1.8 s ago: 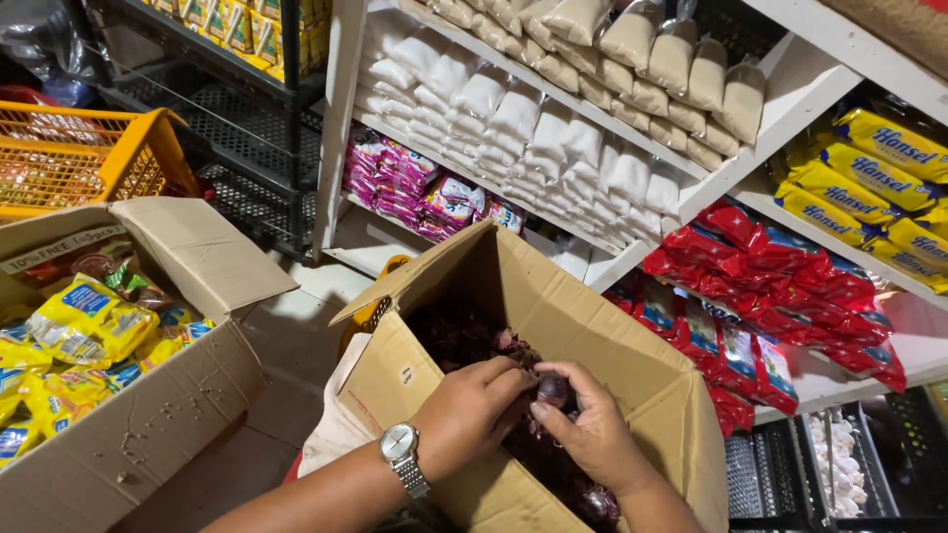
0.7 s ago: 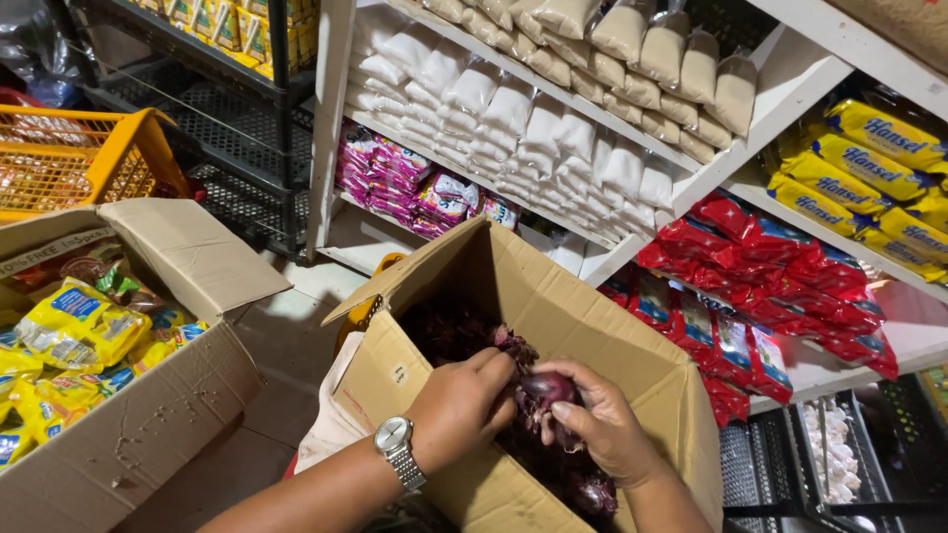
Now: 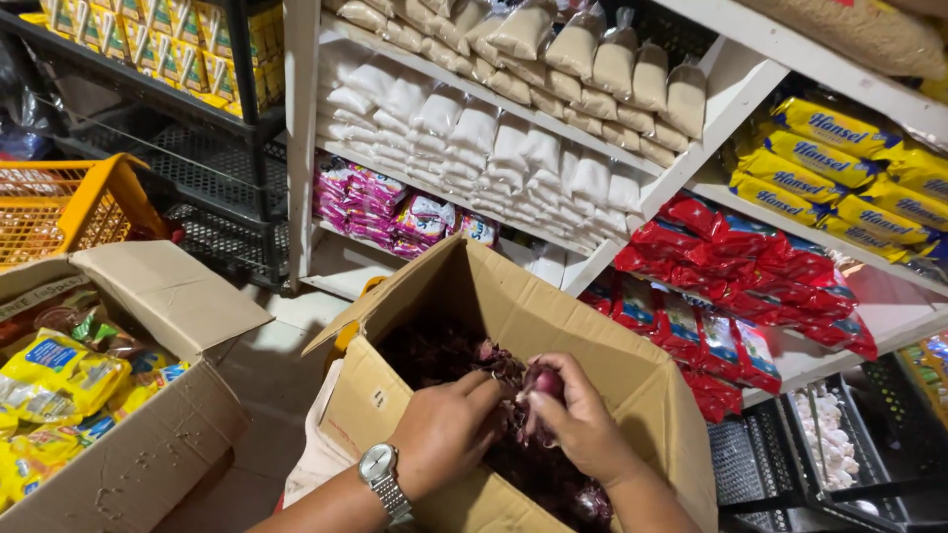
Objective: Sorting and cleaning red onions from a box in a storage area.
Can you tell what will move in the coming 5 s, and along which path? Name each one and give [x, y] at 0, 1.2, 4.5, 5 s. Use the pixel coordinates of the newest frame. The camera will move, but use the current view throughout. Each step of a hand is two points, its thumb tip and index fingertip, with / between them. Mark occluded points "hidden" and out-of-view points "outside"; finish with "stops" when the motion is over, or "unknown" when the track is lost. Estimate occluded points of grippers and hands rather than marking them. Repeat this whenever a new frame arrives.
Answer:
cardboard box of red onions and skins: [504, 397] [504, 397] hidden [548, 440]
right hand: [536, 399]/[530, 368] [562, 406]/[539, 373] unknown

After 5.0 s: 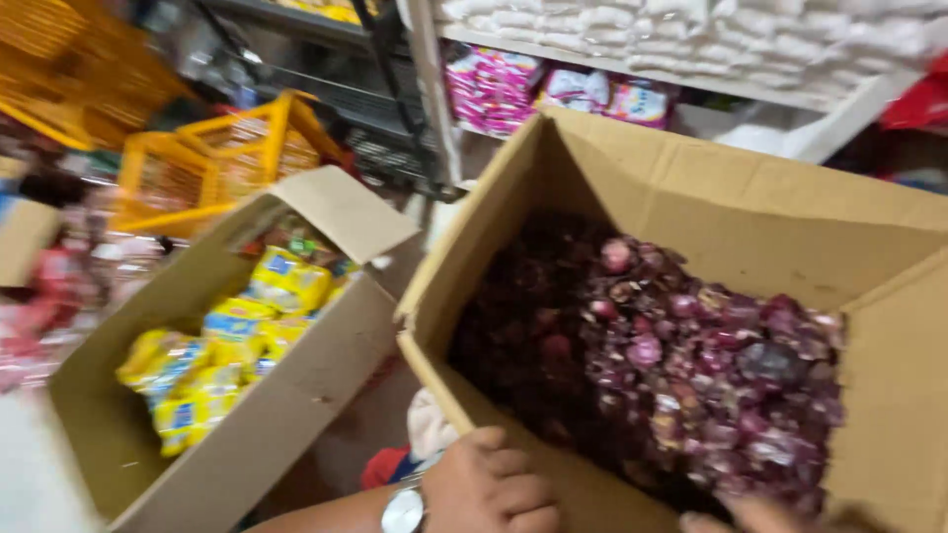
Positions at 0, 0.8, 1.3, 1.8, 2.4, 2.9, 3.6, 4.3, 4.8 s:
cardboard box of red onions and skins: [667, 333] [602, 305] [615, 309] [667, 326] stops
small red onion: hidden hidden hidden [678, 232] [692, 225] [661, 235] [653, 242] [710, 230] hidden
left hand: [528, 528]/[535, 517] [512, 482]/[529, 466] [528, 466]/[531, 458] [613, 280]/[621, 268] [653, 224]/[653, 204] [644, 248]/[644, 214] [620, 231]/[617, 215] [611, 240]/[625, 213] [617, 287]/[615, 270]

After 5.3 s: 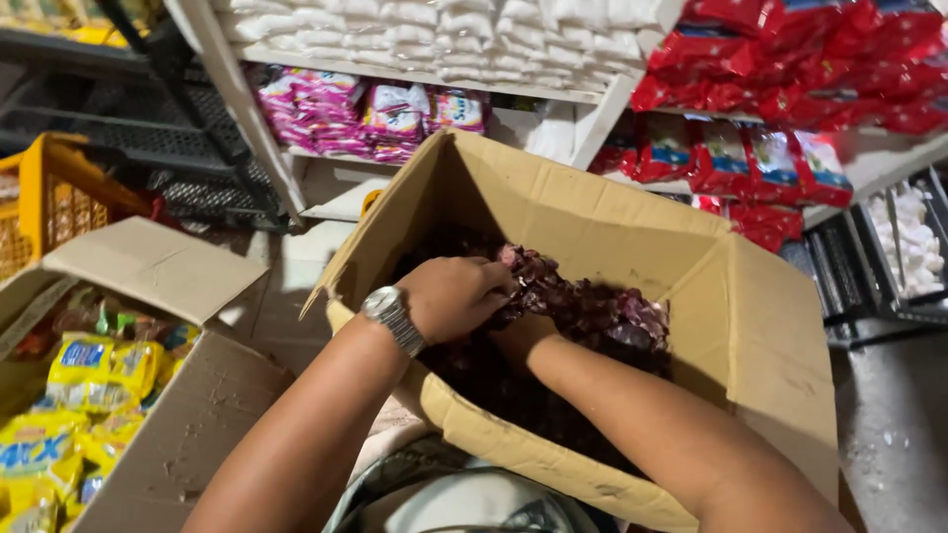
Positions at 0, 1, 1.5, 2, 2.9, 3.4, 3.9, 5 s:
left hand: [500, 301]/[504, 293] [507, 302]/[508, 294] [507, 301]/[510, 294] [509, 286]/[509, 276] [510, 276]/[517, 232] [498, 280]/[512, 239] [501, 280]/[511, 237] [505, 290]/[517, 247]
right hand: [489, 338]/[479, 324] [548, 273]/[534, 248] [526, 325]/[520, 316] [522, 240]/[510, 259] [545, 222]/[517, 263] [539, 230]/[515, 260] [534, 234]/[509, 252] [536, 240]/[514, 264]

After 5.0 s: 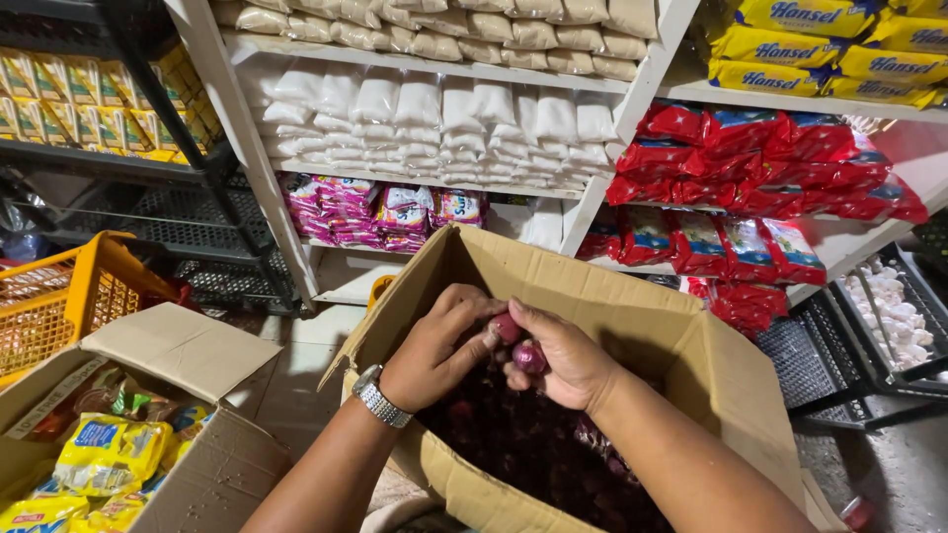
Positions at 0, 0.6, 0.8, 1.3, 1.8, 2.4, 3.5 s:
pinkish red onion: [505, 327] [490, 328] [496, 320] [504, 331] [493, 345] [508, 335] [521, 331]
left hand: [493, 344]/[502, 308] [471, 322]/[473, 310] [468, 318]/[468, 306] [479, 334]/[484, 316] [469, 320]/[470, 308] [487, 339]/[488, 319] [481, 338]/[490, 319]
right hand: [518, 303]/[502, 325] [498, 319]/[483, 321] [500, 326]/[489, 308] [497, 343]/[483, 316] [485, 370]/[479, 339] [498, 353]/[493, 313] [535, 299]/[507, 321]

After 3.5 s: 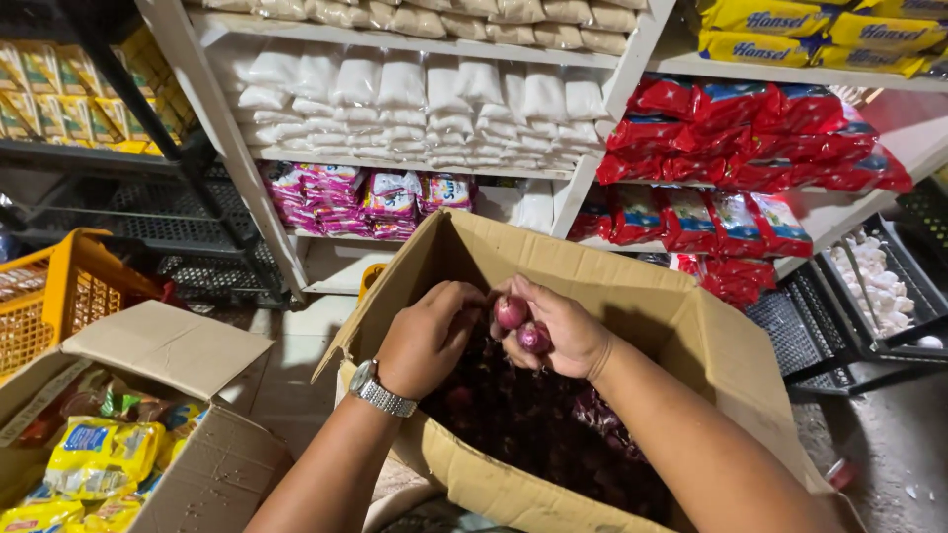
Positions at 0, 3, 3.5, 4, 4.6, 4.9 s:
cardboard box of red onions and skins: [555, 378] hidden [521, 368] [484, 370] [484, 356] [477, 339]
right hand: [524, 278]/[496, 301] [720, 445]/[712, 446] outside/[707, 517] outside [506, 435]/[501, 437] [487, 436]/[485, 424]

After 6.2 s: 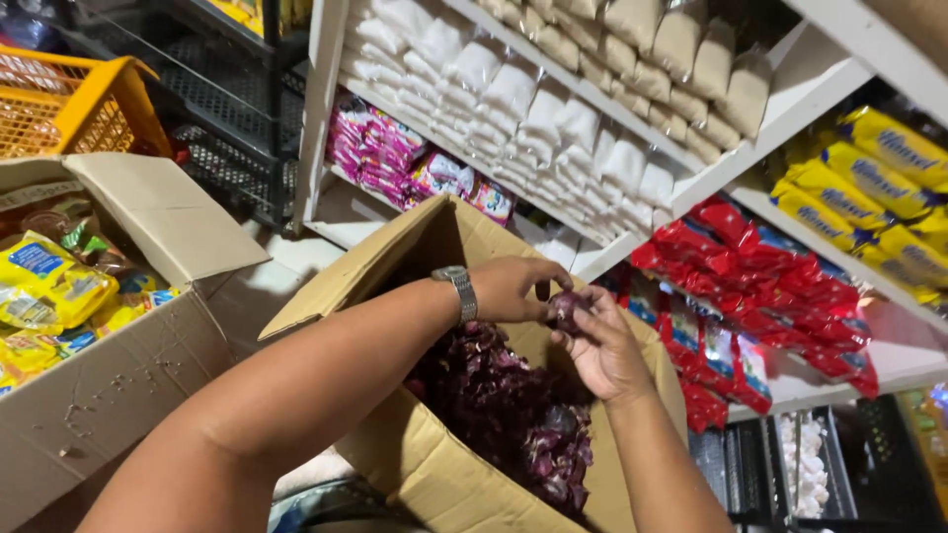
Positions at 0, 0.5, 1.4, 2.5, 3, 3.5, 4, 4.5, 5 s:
dark red onion: [566, 309] [569, 317] [566, 322] [605, 329] [575, 323] [569, 328] [568, 331] [564, 334] [578, 331]
left hand: [551, 318]/[566, 287] [557, 308]/[574, 295] [573, 294]/[566, 297] [551, 309]/[555, 302] [555, 325]/[560, 301] [559, 332]/[557, 303] [549, 327]/[549, 309] [543, 327]/[545, 314] [531, 303]/[530, 294]
right hand: [581, 310]/[581, 294] [585, 305]/[565, 288] [548, 334]/[560, 304] [596, 333]/[602, 316] [558, 339]/[573, 301] [553, 340]/[562, 305] [546, 340]/[561, 310] [541, 341]/[556, 313] [561, 348]/[580, 309]

